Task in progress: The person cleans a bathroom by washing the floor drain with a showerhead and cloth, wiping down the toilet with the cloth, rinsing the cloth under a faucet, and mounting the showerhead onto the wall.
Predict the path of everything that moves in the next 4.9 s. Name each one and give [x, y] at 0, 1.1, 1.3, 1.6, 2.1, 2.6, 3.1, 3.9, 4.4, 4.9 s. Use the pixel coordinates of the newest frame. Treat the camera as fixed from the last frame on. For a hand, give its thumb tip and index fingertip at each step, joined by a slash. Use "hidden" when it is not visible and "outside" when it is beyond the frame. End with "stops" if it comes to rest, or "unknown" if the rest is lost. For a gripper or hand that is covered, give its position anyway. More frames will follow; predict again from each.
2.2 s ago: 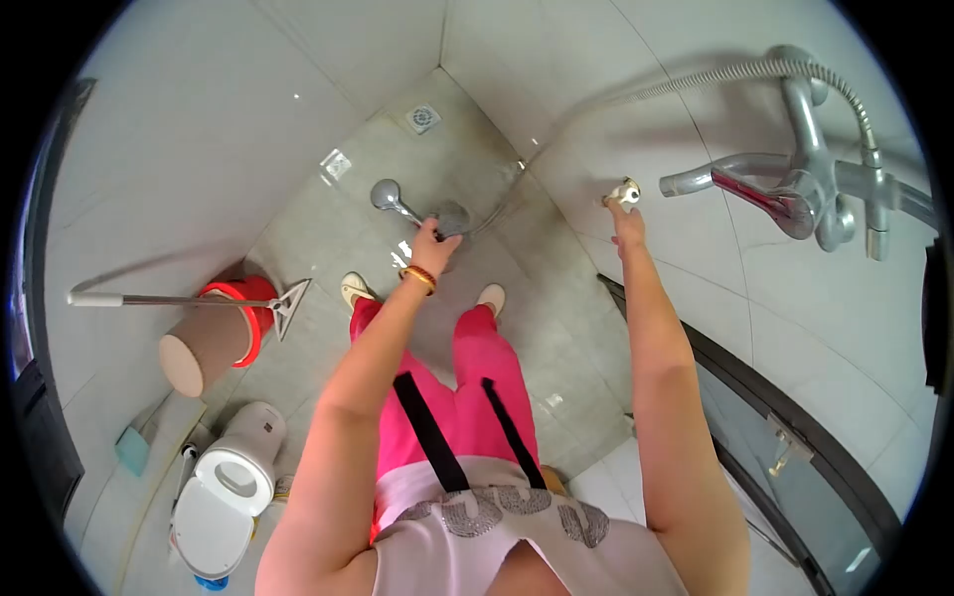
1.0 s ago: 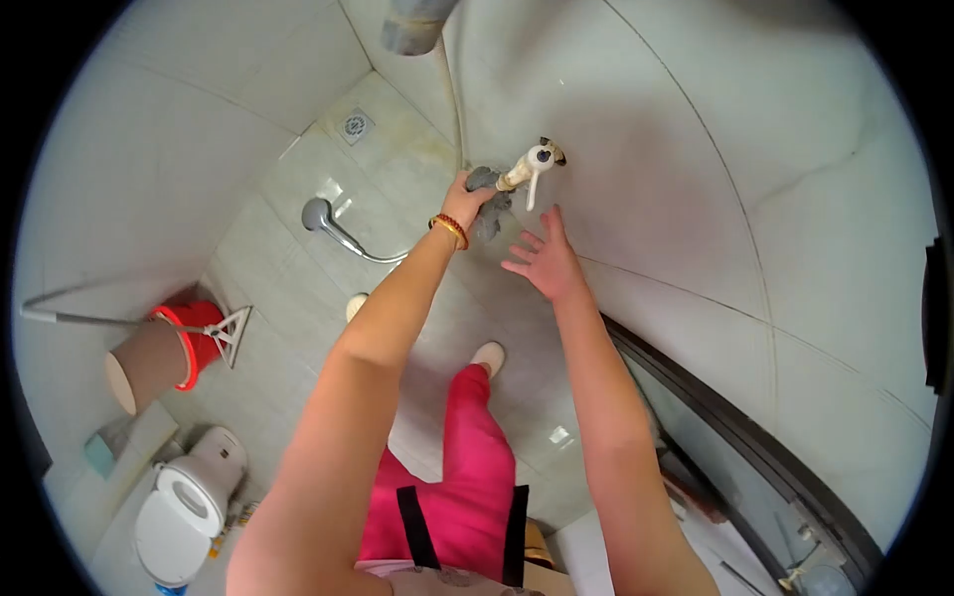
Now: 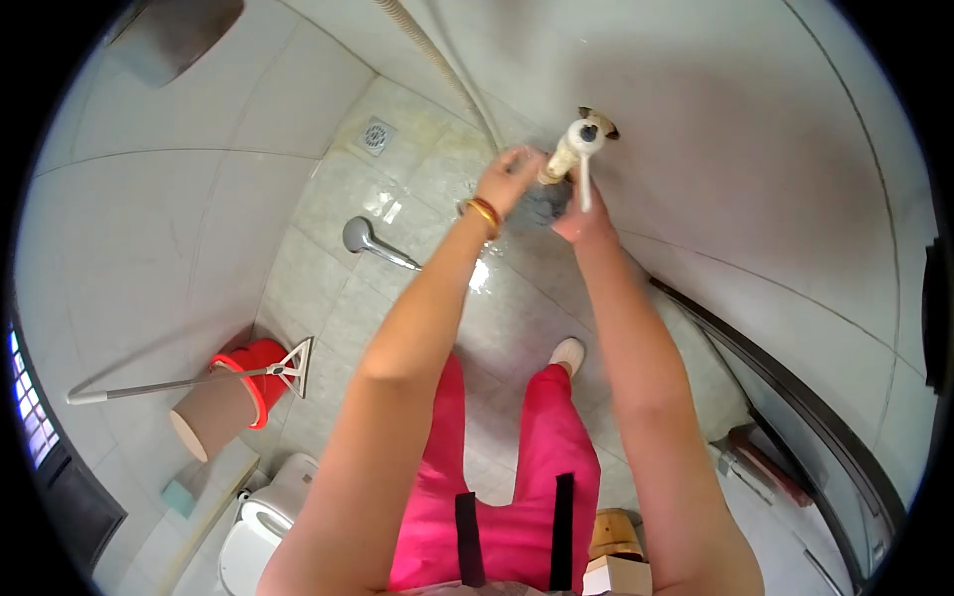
gray striped cloth: [549, 200] [555, 199] [554, 186] [525, 181] [531, 173] [537, 192] [502, 202] [521, 512] [93, 505] hidden
left hand: [535, 152]/[540, 152] [582, 229]/[577, 209] [584, 205]/[570, 195] [502, 151]/[509, 149] [580, 190]/[564, 170] [514, 153]/[532, 164] [474, 152]/[481, 155] outside/[477, 589] unknown
right hand: [550, 171]/[550, 156] [592, 191]/[565, 174] [580, 174]/[554, 162] [554, 163]/[547, 159] [565, 170]/[539, 159] [549, 179]/[561, 160] [553, 216]/[558, 173] [552, 403]/[503, 360] unknown

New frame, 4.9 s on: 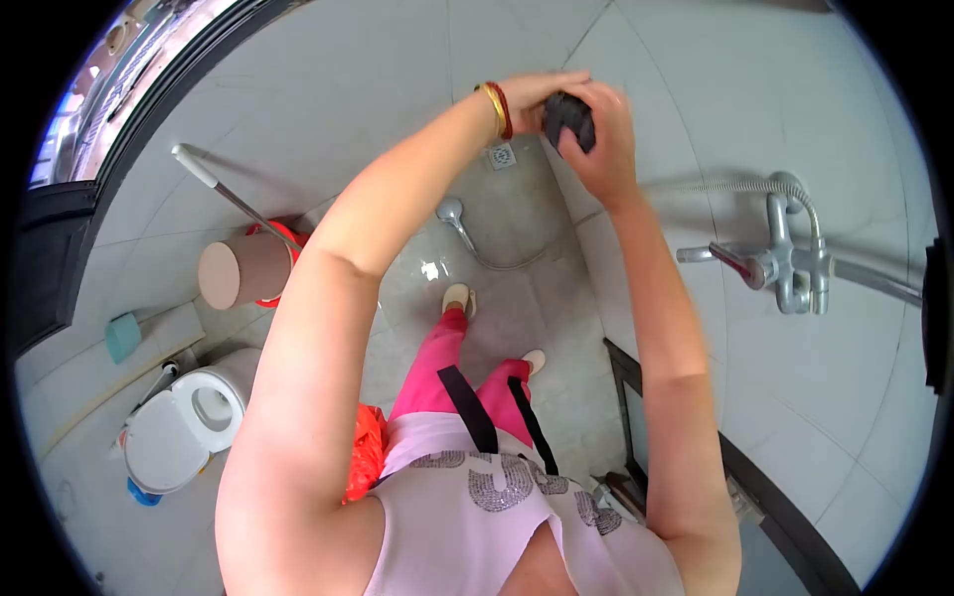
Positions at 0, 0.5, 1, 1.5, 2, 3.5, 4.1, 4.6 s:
gray striped cloth: [568, 119] [557, 166] [620, 152] [579, 79] [533, 73] hidden [820, 355] [751, 143]
left hand: [582, 75]/[583, 92] [572, 244]/[587, 230] [573, 123]/[576, 119] [631, 68]/[626, 59] [608, 87]/[608, 75] [657, 380]/[671, 379] [831, 315]/[842, 269] [820, 97]/[810, 105]
right hand: [566, 128]/[580, 97] [598, 160]/[567, 158] [636, 150]/[655, 119] [565, 108]/[539, 95] [576, 150]/[565, 125] [675, 252]/[623, 253] [847, 346]/[862, 310] [695, 209]/[696, 196]

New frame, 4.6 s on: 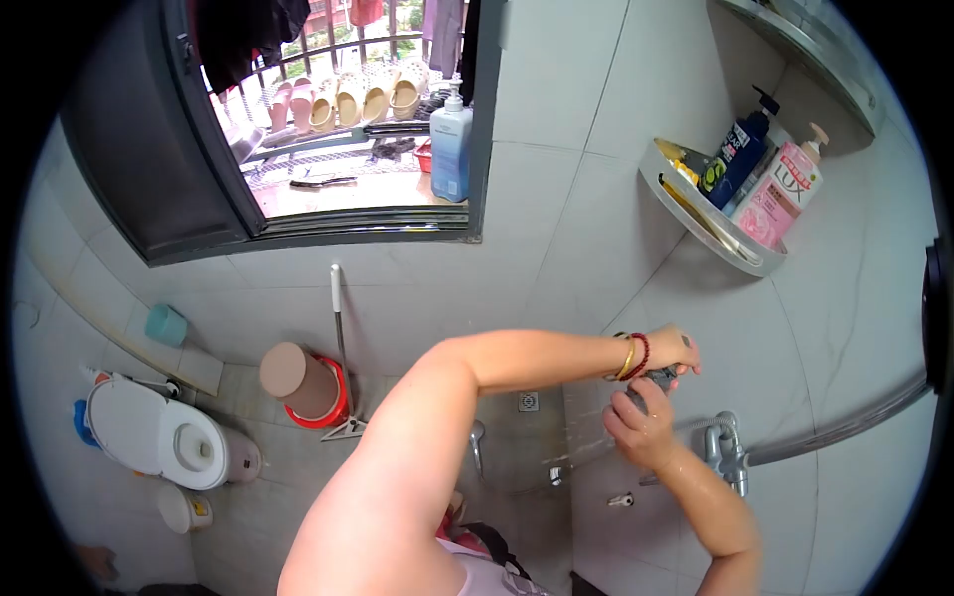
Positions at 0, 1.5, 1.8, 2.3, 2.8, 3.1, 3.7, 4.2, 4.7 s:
gray striped cloth: [648, 387] [597, 383] [618, 396] [571, 417] [572, 452] [585, 425] [436, 312] [371, 186] [339, 132]
left hand: [699, 356]/[696, 362] [594, 342]/[593, 365] [588, 430]/[591, 409] [630, 410]/[627, 401] [607, 415]/[595, 399] [573, 442]/[564, 421] [321, 233]/[322, 227] [271, 134]/[273, 131] [274, 104]/[260, 105]
right hand: [615, 414]/[613, 407] [625, 406]/[632, 393] [655, 404]/[643, 402] [629, 441]/[649, 411] [608, 482]/[629, 438] [640, 458]/[637, 440] [451, 281]/[451, 248] [382, 123]/[386, 112] [343, 66]/[353, 55]

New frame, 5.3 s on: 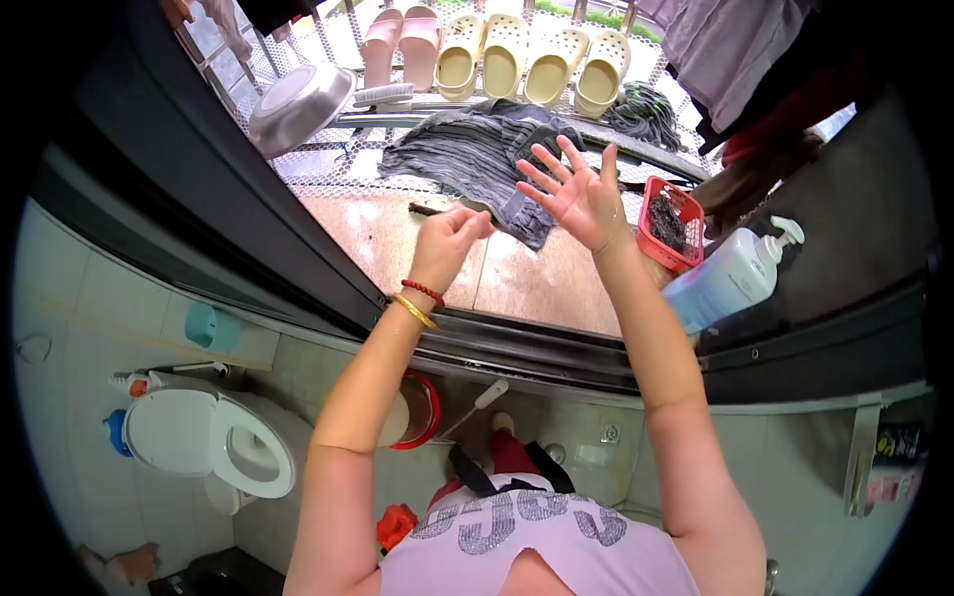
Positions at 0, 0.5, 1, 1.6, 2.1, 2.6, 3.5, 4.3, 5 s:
left hand: [488, 213]/[492, 225] [487, 287]/[524, 267] [568, 444]/[610, 438] [511, 512]/[507, 506] [461, 496]/[459, 492] [472, 487]/[470, 482] [475, 496]/[474, 494] unknown
right hand: [616, 142]/[558, 135] [614, 313]/[539, 256] [646, 506]/[582, 472] [612, 574]/[611, 573] [568, 523]/[572, 521] [504, 501]/[505, 500] [478, 485]/[475, 480] stops

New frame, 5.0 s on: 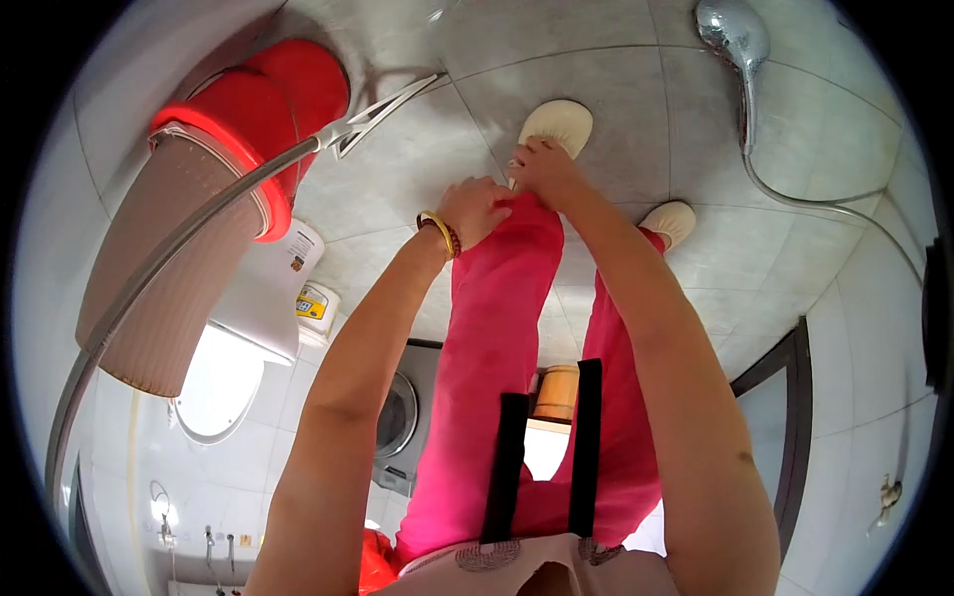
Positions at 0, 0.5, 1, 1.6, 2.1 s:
chrome showerhead: [735, 39] [735, 39] [743, 118] hidden hidden
left hand: [508, 207]/[511, 196] [476, 162]/[473, 145] [471, 228]/[472, 209] [360, 535]/[347, 493] outside
right hand: [525, 177]/[515, 164] [680, 95]/[703, 84] [761, 197]/[773, 190] unknown

